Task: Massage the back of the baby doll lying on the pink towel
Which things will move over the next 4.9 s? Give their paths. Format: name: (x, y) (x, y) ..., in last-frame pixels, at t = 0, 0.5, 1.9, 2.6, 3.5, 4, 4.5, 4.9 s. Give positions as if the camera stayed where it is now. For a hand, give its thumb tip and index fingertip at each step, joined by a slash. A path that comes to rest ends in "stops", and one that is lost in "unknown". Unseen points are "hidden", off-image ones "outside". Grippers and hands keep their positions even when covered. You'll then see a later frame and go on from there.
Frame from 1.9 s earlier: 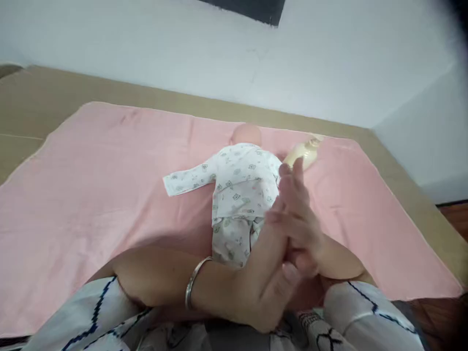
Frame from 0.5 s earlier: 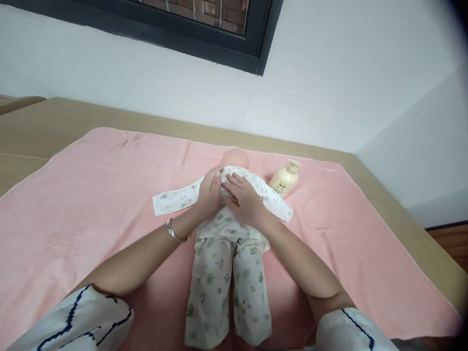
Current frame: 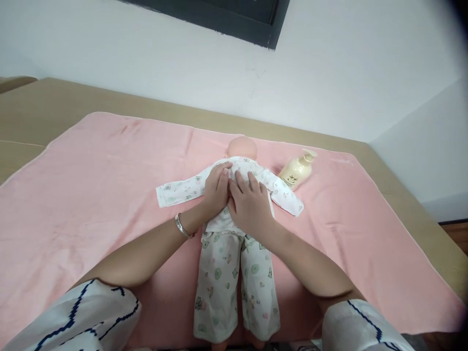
left hand: (225, 169)/(233, 166) (228, 172)/(235, 168) (228, 172)/(235, 168) (226, 171)/(235, 168) (236, 173)/(237, 165) (239, 178)/(239, 167) (238, 182)/(239, 171) (237, 175)/(235, 165)
right hand: (233, 193)/(230, 177) (235, 190)/(231, 174) (238, 179)/(236, 165) (239, 184)/(241, 169) (241, 186)/(243, 167) (245, 179)/(248, 166) (245, 179)/(249, 166) (245, 176)/(248, 163)

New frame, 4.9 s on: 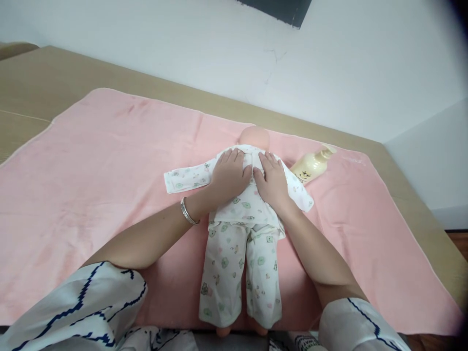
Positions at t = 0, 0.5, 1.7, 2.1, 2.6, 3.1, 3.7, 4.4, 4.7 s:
left hand: (248, 166)/(246, 156) (252, 174)/(248, 160) (251, 175)/(245, 166) (246, 167)/(244, 170) (250, 176)/(246, 167) (253, 171)/(248, 156) stops
right hand: (257, 168)/(259, 154) (258, 164)/(259, 152) (258, 168)/(261, 159) (255, 176)/(262, 173) (256, 172)/(263, 162) (258, 168)/(261, 156) stops

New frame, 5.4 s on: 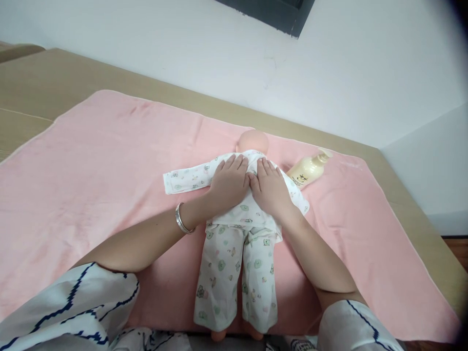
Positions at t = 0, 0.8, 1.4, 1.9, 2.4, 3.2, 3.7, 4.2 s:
right hand: (252, 173)/(258, 160) (253, 177)/(259, 163) (250, 185)/(251, 167) (254, 184)/(256, 169) (255, 171)/(258, 157) (257, 173)/(256, 164) (256, 176)/(256, 166) (256, 179)/(252, 177)

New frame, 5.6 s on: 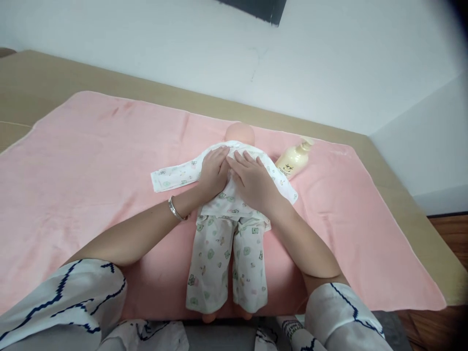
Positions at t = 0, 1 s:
left hand: (227, 157)/(233, 150) (283, 109)/(299, 127)
right hand: (234, 169)/(226, 156) (304, 147)/(294, 144)

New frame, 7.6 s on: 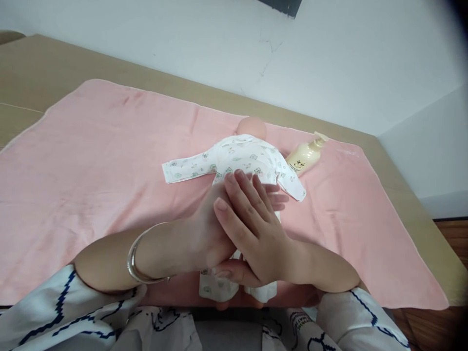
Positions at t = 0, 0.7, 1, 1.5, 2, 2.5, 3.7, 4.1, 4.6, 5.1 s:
left hand: (264, 195)/(291, 186) (227, 155)/(271, 163) (231, 120)/(290, 143) (248, 137)/(249, 133) (240, 144)/(244, 144) (240, 155)/(244, 145) (245, 158)/(246, 147) (247, 163)/(245, 151) (247, 160)/(244, 146) (246, 158)/(247, 150)
right hand: (214, 265)/(204, 208) (213, 308)/(199, 222) (211, 282)/(211, 201) (233, 180)/(231, 162) (250, 164)/(257, 150) (248, 165)/(255, 150) (253, 160)/(256, 148) (257, 155)/(255, 146) (255, 159)/(253, 151) (255, 163)/(250, 158)

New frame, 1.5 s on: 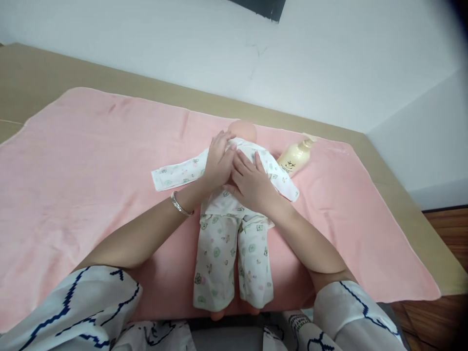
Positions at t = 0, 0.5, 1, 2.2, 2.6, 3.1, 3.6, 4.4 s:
left hand: (237, 141)/(239, 137) (230, 149)/(235, 148) (231, 159)/(235, 149) (237, 162)/(237, 151) (239, 167)/(236, 155) (239, 164)/(235, 150) (238, 162)/(239, 153) (241, 165)/(244, 156)
right hand: (224, 185)/(222, 166) (242, 168)/(248, 153) (240, 169)/(246, 153) (244, 163)/(248, 152) (248, 158)/(246, 149) (246, 163)/(245, 155) (246, 167)/(242, 161) unknown

